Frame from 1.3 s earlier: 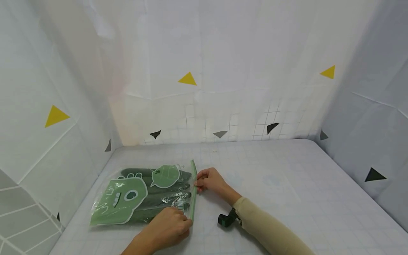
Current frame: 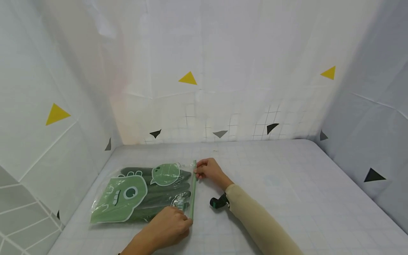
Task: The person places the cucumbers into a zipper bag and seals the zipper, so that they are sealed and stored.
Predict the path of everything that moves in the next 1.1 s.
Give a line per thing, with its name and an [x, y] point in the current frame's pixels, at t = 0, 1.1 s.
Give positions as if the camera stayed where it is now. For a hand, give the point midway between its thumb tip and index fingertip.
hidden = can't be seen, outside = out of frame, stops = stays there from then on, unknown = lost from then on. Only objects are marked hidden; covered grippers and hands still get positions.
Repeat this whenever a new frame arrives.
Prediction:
right hand: [198, 169] [201, 161]

